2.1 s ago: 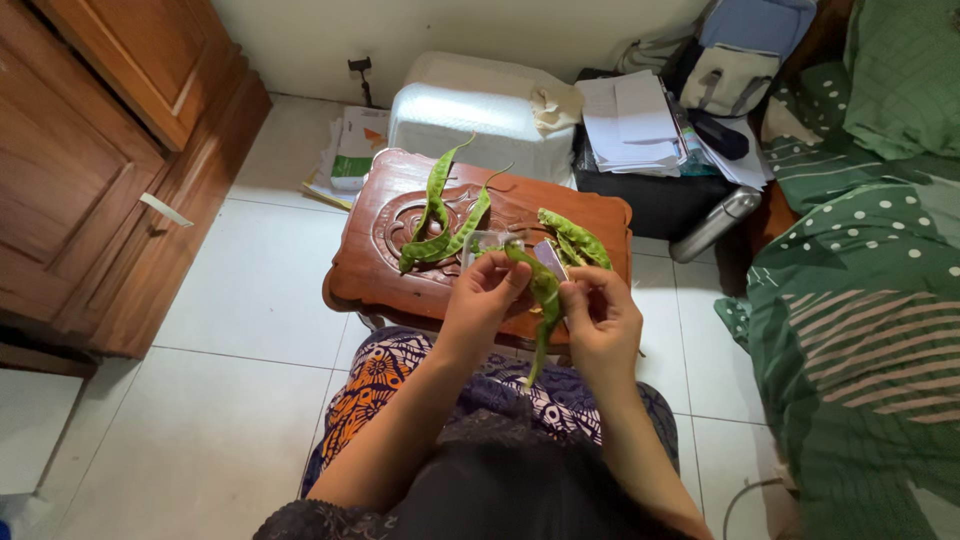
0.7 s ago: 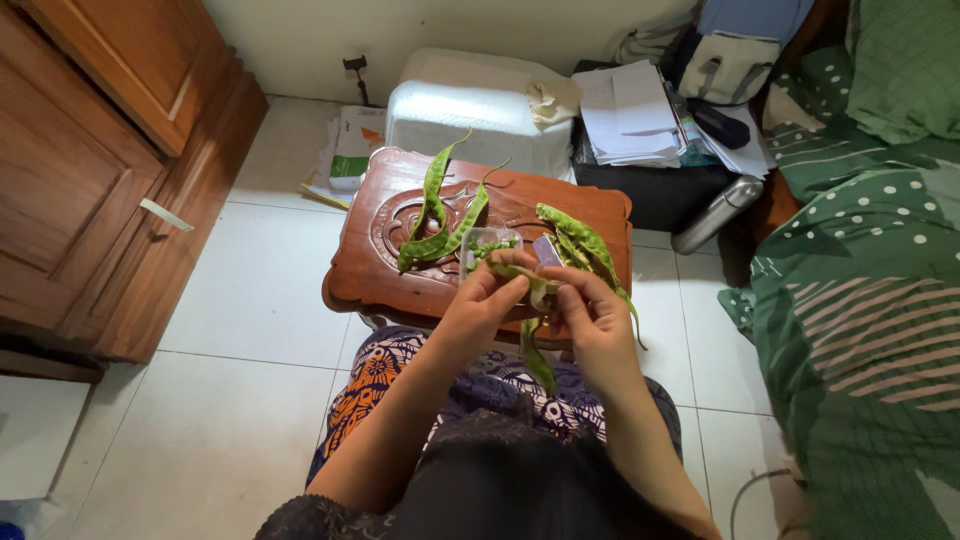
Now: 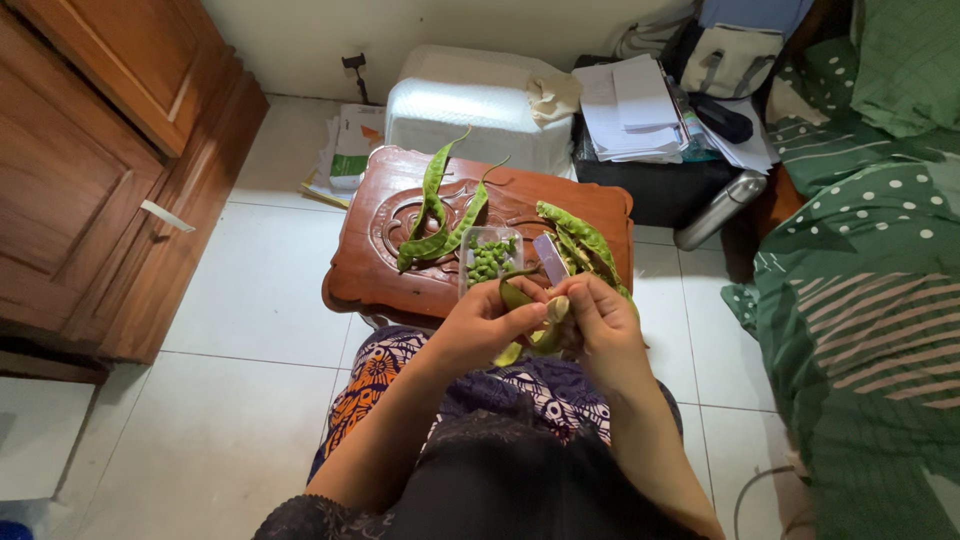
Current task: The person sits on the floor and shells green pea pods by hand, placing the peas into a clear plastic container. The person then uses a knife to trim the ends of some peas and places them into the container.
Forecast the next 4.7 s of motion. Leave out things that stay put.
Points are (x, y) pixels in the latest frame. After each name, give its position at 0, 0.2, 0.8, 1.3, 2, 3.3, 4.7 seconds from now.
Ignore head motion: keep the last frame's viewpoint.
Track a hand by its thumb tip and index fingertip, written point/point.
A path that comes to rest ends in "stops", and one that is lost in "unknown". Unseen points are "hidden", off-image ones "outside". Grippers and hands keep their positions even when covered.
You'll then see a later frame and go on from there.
long green bean pod: (534, 327) (536, 338) (525, 328) (483, 306) (448, 285) (533, 289) (521, 317)
pale shelled bean: (558, 307) (551, 302) (539, 292) (549, 278) hidden hidden hidden
left hand: (539, 313)/(545, 310) (539, 305)/(544, 304) (522, 288)/(525, 291) (469, 269)/(477, 273) (430, 261)/(438, 259) (527, 315)/(526, 300) (520, 310)/(507, 293)
right hand: (577, 285)/(556, 298) (565, 287)/(563, 288) (556, 289)/(545, 284) (561, 277)/(549, 274) (532, 280)/(525, 272) (540, 289)/(532, 307) (552, 280)/(542, 305)

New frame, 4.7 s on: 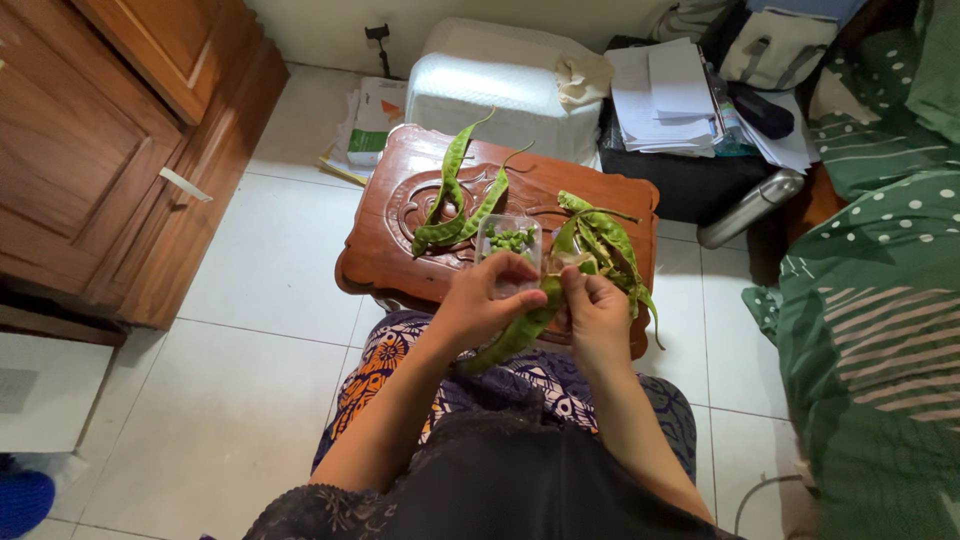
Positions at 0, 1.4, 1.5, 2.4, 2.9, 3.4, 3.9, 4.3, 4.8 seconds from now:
long green bean pod: (540, 305) (557, 260) (561, 262) (567, 269) (560, 280) (540, 297) (574, 290) (566, 294) (587, 290)
left hand: (539, 298)/(527, 279) (544, 280)/(541, 274) (543, 281)/(543, 274) (541, 288)/(536, 276) (537, 282)/(537, 276) (529, 292)/(532, 287) (550, 286)/(543, 275) (539, 291)/(547, 273) (553, 291)/(537, 281)
right hand: (575, 268)/(562, 293) (560, 264)/(547, 280) (564, 266)/(550, 281) (578, 268)/(553, 278) (567, 266)/(557, 282) (558, 275)/(545, 294) (572, 272)/(554, 285) (584, 270)/(569, 288) (567, 277)/(561, 286)

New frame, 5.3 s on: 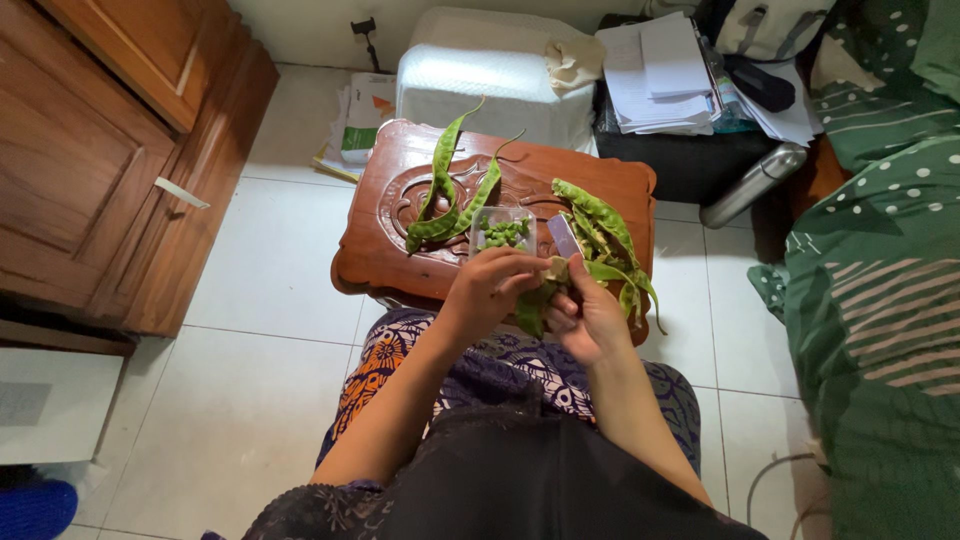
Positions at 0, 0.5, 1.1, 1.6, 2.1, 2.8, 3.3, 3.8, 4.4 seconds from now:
long green bean pod: (558, 285) (606, 268) (567, 277) (549, 268) (533, 286) (526, 248) (528, 245) (521, 225) (524, 230)
pale shelled bean: (555, 267) (504, 261) hidden hidden hidden hidden hidden hidden hidden
left hand: (531, 280)/(543, 261) (503, 249)/(510, 256) (550, 288)/(555, 283) (540, 275)/(540, 269) (524, 267)/(533, 266) (514, 230)/(521, 228) (504, 228)/(518, 236) (507, 231)/(515, 234) (512, 238)/(524, 247)
right hand: (584, 255)/(559, 271) (635, 253)/(622, 267) (596, 252)/(577, 271) (567, 265)/(555, 278) (560, 261)/(540, 266) (541, 235)/(530, 241) (544, 230)/(531, 244) (517, 256)/(529, 246) (529, 251)/(532, 248)

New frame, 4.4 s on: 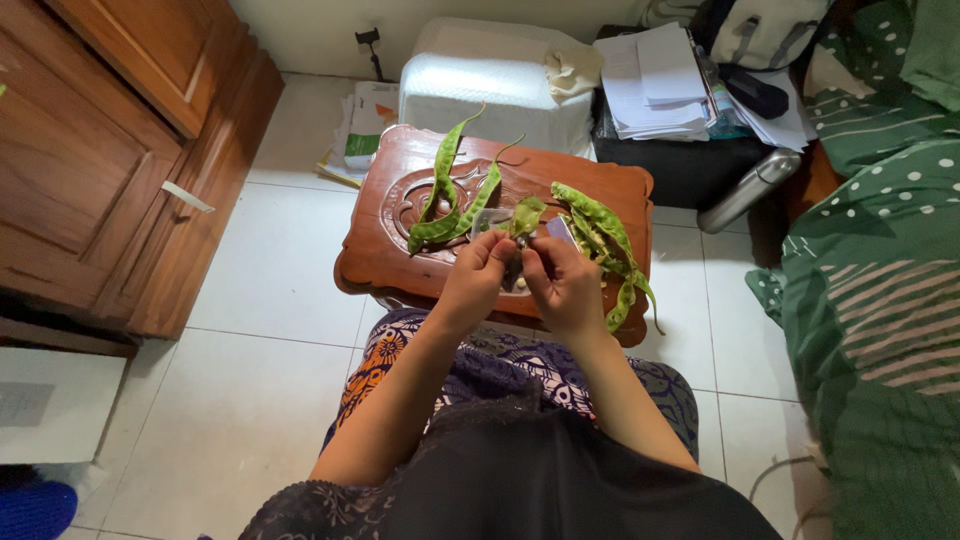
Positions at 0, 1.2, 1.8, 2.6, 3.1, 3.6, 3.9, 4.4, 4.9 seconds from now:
long green bean pod: (522, 233) (516, 267) (508, 282) (490, 279) (467, 255) (495, 261) (516, 270) stops
left hand: (510, 241)/(522, 250) (527, 258)/(525, 240) (511, 242)/(518, 240) (482, 229)/(486, 223) (442, 225)/(446, 220) (474, 236)/(462, 207) (504, 248)/(495, 229) (518, 268)/(518, 257) (506, 264)/(512, 250)

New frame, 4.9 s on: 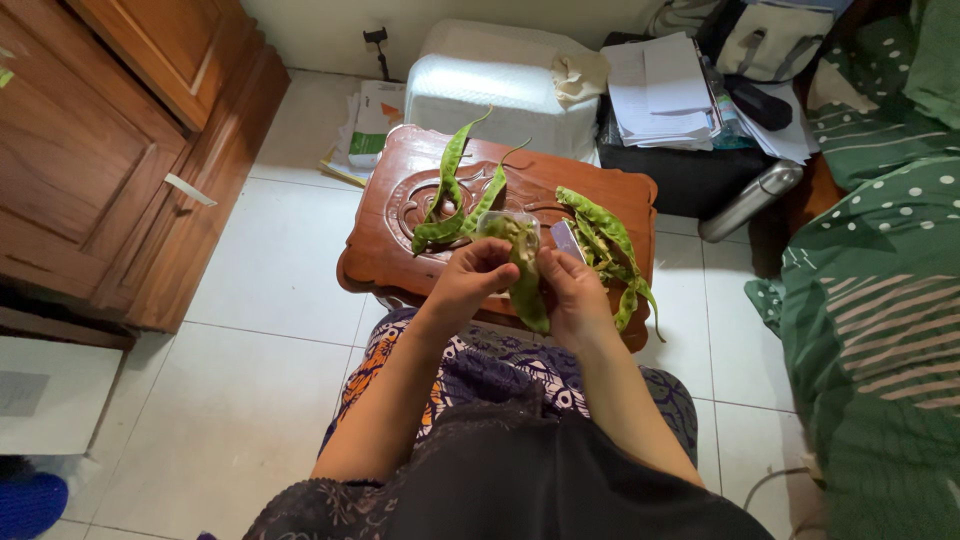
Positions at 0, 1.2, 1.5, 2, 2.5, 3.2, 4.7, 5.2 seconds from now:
long green bean pod: (523, 270) (542, 247) (538, 253) (555, 241) (552, 256) (562, 236) (523, 286) (528, 286)
left hand: (513, 268)/(519, 254) (528, 248)/(538, 245) (523, 249)/(536, 240) (523, 255)/(527, 246) (525, 258)/(524, 254) (523, 264)/(520, 265) (516, 267)/(504, 267) (522, 279)/(523, 268)
right hand: (550, 252)/(533, 262) (568, 245)/(545, 243) (566, 246)/(544, 249) (548, 253)/(570, 247) (534, 259)/(561, 218) (541, 266)/(540, 242) (548, 267)/(553, 245) (551, 268)/(555, 251)

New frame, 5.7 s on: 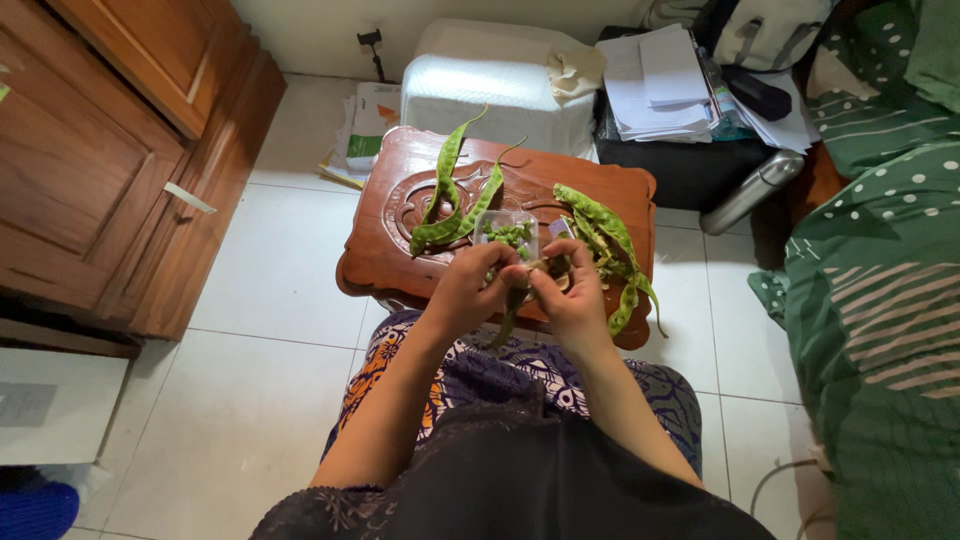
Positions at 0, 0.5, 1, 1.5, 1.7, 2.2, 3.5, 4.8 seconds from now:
long green bean pod: (523, 288) (534, 311) (536, 298) (537, 292) (545, 285) (594, 283) (564, 258) (554, 281)
pale shelled bean: hidden hidden (535, 283) (538, 274) (498, 261) (520, 267) hidden hidden
left hand: (527, 270)/(513, 272) (523, 304)/(538, 280) (533, 269)/(531, 268) (527, 281)/(528, 268) (490, 248)/(501, 248) (504, 249)/(509, 246) (550, 293)/(545, 265) (545, 280)/(553, 273)
right hand: (532, 270)/(546, 253) (554, 275)/(555, 257) (554, 278)/(557, 256) (544, 280)/(559, 255) (555, 277)/(566, 255) (609, 269)/(628, 247) (562, 274)/(590, 251) (582, 259)/(557, 257)

